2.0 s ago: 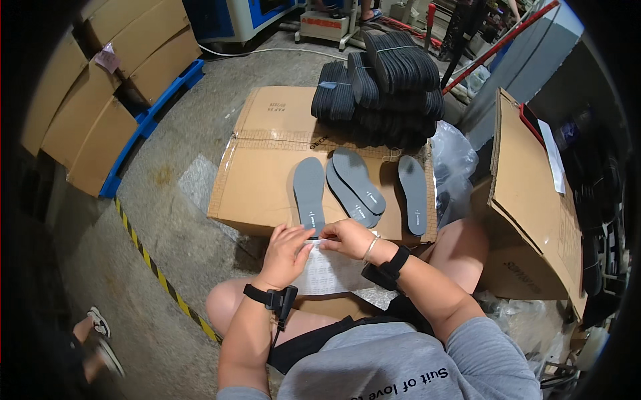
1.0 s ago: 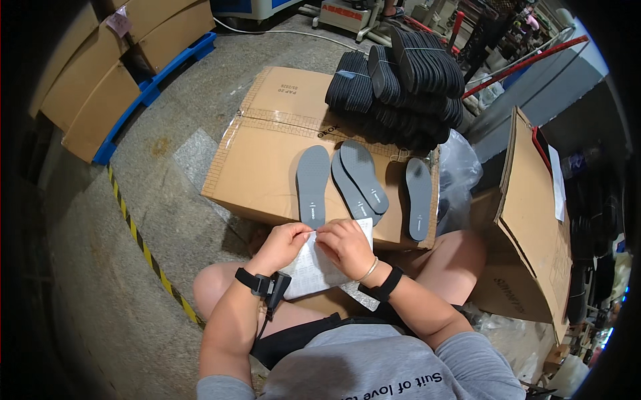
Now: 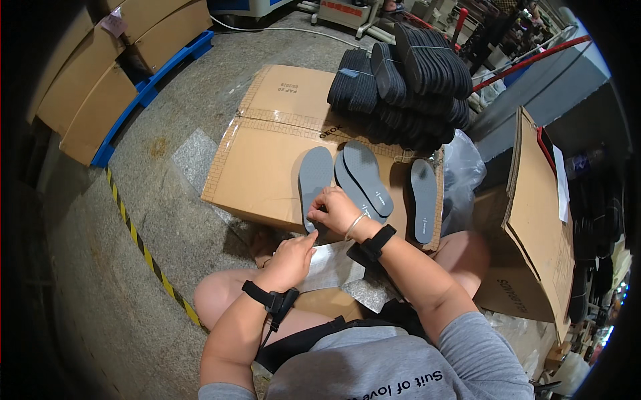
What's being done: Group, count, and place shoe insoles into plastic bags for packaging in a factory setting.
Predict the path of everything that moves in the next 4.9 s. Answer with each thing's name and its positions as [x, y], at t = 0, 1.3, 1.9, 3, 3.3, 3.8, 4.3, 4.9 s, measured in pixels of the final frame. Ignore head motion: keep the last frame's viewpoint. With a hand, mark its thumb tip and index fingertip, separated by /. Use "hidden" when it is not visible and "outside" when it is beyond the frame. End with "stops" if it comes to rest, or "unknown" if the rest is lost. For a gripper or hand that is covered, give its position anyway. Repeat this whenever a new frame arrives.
white sticker sheet: [324, 267] [318, 268] [316, 269] [318, 273] [317, 273] [315, 275] [318, 267] [311, 264]
gray insole with white logo: hidden [314, 188] [314, 188] [314, 188] [314, 188] [313, 180] [357, 173] [357, 173]
left hand: [313, 250]/[316, 233] [311, 240]/[314, 240] [312, 241]/[314, 243] [311, 250]/[315, 232] [310, 250]/[312, 228] [313, 252]/[314, 243] [306, 244]/[311, 239] [307, 236]/[307, 232]
right hand: [311, 216]/[315, 211] [335, 243]/[330, 232] [335, 243]/[329, 236] [312, 215]/[313, 213] [312, 216]/[314, 211] [304, 213]/[316, 194] [337, 232]/[340, 215] [331, 240]/[323, 231]

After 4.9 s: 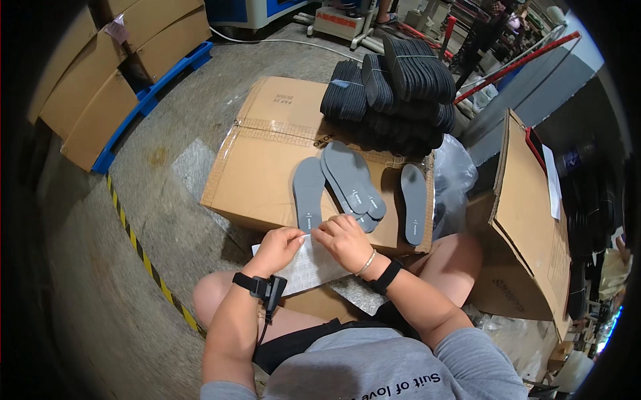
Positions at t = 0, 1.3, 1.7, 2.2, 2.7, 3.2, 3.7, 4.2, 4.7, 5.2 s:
gray insole with white logo: [309, 194] [309, 194] [308, 189] [346, 179] [346, 179] [346, 179] [346, 179] [346, 179] hidden hidden
gray insole with white logo: hidden hidden hidden [307, 196] [307, 196] [307, 196] [307, 196] [307, 194] [336, 177] [338, 182]
left hand: [302, 239]/[302, 236] [304, 253]/[309, 238] [306, 254]/[308, 248] [301, 245]/[304, 240] [305, 242]/[304, 242] [314, 257]/[312, 255] [313, 260]/[311, 258] [313, 259]/[311, 259] [307, 254]/[305, 254] [303, 245]/[301, 243]
right hand: [325, 242]/[317, 234] [306, 224]/[309, 215] [302, 218]/[313, 197] [327, 241]/[327, 231] [327, 245]/[321, 239] [313, 219]/[317, 216] [307, 224]/[309, 219] [303, 222]/[308, 207] [325, 206]/[333, 189] [317, 244]/[316, 235]

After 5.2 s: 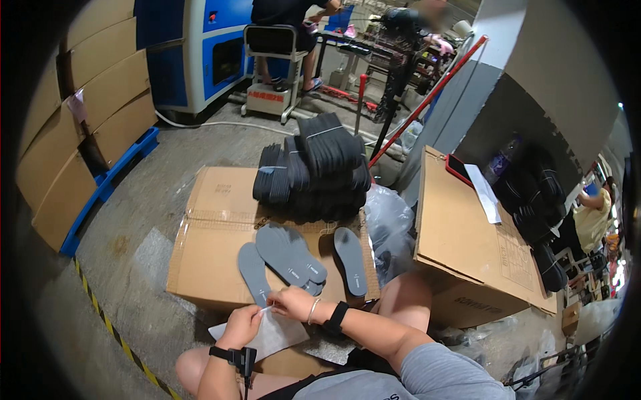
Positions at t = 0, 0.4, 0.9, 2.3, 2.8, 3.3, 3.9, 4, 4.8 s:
gray insole with white logo: [253, 273] [253, 273] [253, 273] [253, 273] [251, 270] [286, 252] stops
left hand: [262, 314]/[261, 313] [267, 310]/[265, 311] [274, 318]/[273, 317] [274, 325]/[268, 307] [270, 322]/[268, 319] [263, 311]/[262, 310] [264, 308]/[262, 309] [267, 309]/[265, 309] [282, 327]/[282, 325]
right hand: [275, 311]/[273, 304] [285, 313]/[276, 304] [278, 289]/[279, 286] [263, 300]/[260, 292] [256, 288]/[256, 269] [282, 307]/[278, 298] [281, 306]/[276, 301] [278, 296]/[276, 292] [262, 299]/[263, 295]

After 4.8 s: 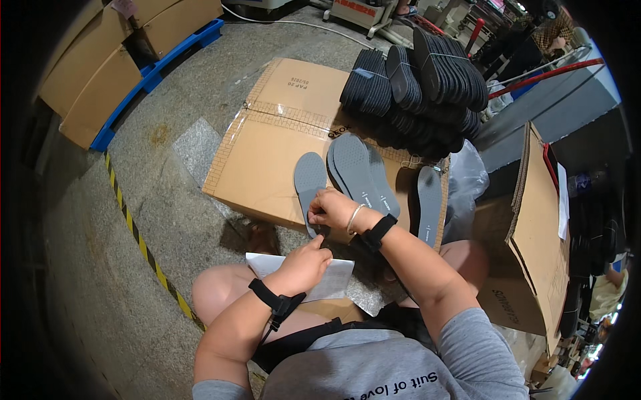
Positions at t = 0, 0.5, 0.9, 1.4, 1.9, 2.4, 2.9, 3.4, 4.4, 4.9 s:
white sticker sheet: [306, 277] [305, 277] [304, 276] [305, 280] [310, 261] [256, 184] [283, 143] [293, 154] stops
stack of gray insoles: [362, 179] [362, 179] [362, 179] [362, 179] [356, 180] [346, 179] [370, 186] [379, 163] [382, 210] [367, 224]
stack of gray insoles: [429, 206] [429, 206] [429, 206] [429, 206] [429, 206] [429, 206] [429, 206] [429, 206] [420, 208] [390, 191]
gray insole with white logo: [311, 191] [311, 191] [311, 191] [308, 186] [349, 174] hidden hidden hidden hidden hidden
left hand: [328, 262]/[327, 259] [327, 261]/[327, 259] [327, 260]/[324, 259] [326, 260]/[323, 258] [310, 238]/[308, 237] [283, 160]/[280, 159] [309, 140]/[308, 137] [307, 182]/[308, 155] [353, 220]/[364, 189] [354, 239]/[372, 212]
right hand: [313, 222]/[316, 218] [313, 225]/[316, 220] [312, 223]/[314, 217] [307, 221]/[313, 196] [353, 198]/[371, 167] [339, 203]/[371, 156] [367, 201]/[388, 165] [375, 194]/[401, 160] [422, 203]/[442, 194] [386, 209]/[400, 181]

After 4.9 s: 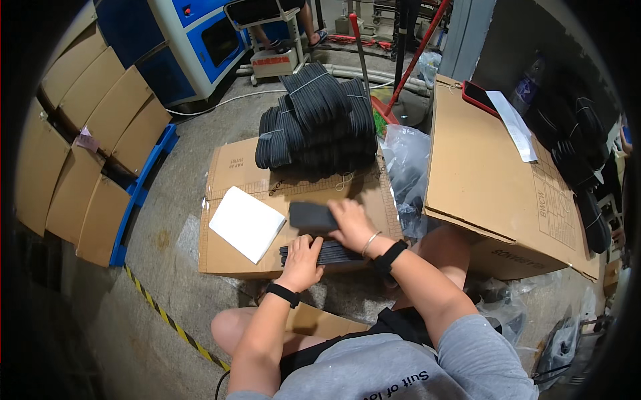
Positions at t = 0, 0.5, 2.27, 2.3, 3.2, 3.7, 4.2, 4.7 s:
stack of gray insoles: [320, 252] [328, 249] [300, 286] [293, 283] [322, 254] [324, 256] [343, 249] [378, 241]
stack of gray insoles: [322, 218] [335, 234] hidden hidden hidden hidden hidden hidden
clear plastic bag: hidden hidden hidden hidden [269, 380] [264, 377] [161, 320] [234, 198]
left hand: [318, 267]/[321, 241] [324, 266]/[324, 217] [311, 294]/[301, 259] [305, 291]/[298, 261] [269, 387]/[261, 384] [244, 386]/[250, 384] [135, 296]/[142, 297] [279, 228]/[266, 204]
right hand: [332, 233]/[332, 206] [329, 220]/[322, 213] [312, 300]/[295, 299] [317, 303]/[301, 302] [338, 250]/[322, 255] [340, 253]/[323, 258] [363, 251]/[341, 254] [408, 250]/[375, 249]

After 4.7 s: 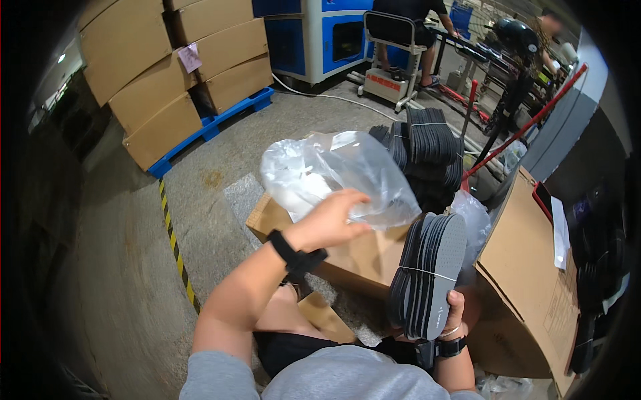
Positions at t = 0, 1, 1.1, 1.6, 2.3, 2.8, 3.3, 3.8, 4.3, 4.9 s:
stack of gray insoles: [428, 275] [347, 233] [354, 231] [322, 223] [349, 190] [330, 214] [301, 212] [300, 201] [323, 227] [387, 267]
clear plastic bag: [339, 180] [333, 185] [331, 185] [304, 169] [299, 171] [329, 201] [312, 213] [295, 198] [316, 206] [344, 217]
left hand: [363, 224]/[362, 200] [298, 214]/[287, 196] [291, 205]/[285, 196] [277, 212]/[282, 195] [235, 191]/[232, 172] [248, 226]/[246, 200] [247, 236]/[239, 213] [238, 231]/[223, 204] [253, 192]/[239, 165] [274, 211]/[272, 191]
right hand: [451, 291]/[423, 280] [362, 236]/[353, 229] [361, 234]/[361, 226] [319, 212]/[324, 220] [349, 174]/[367, 150] [337, 203]/[347, 197] [323, 227]/[321, 221] [272, 201]/[271, 200] [310, 211]/[302, 204] [378, 299]/[367, 286]

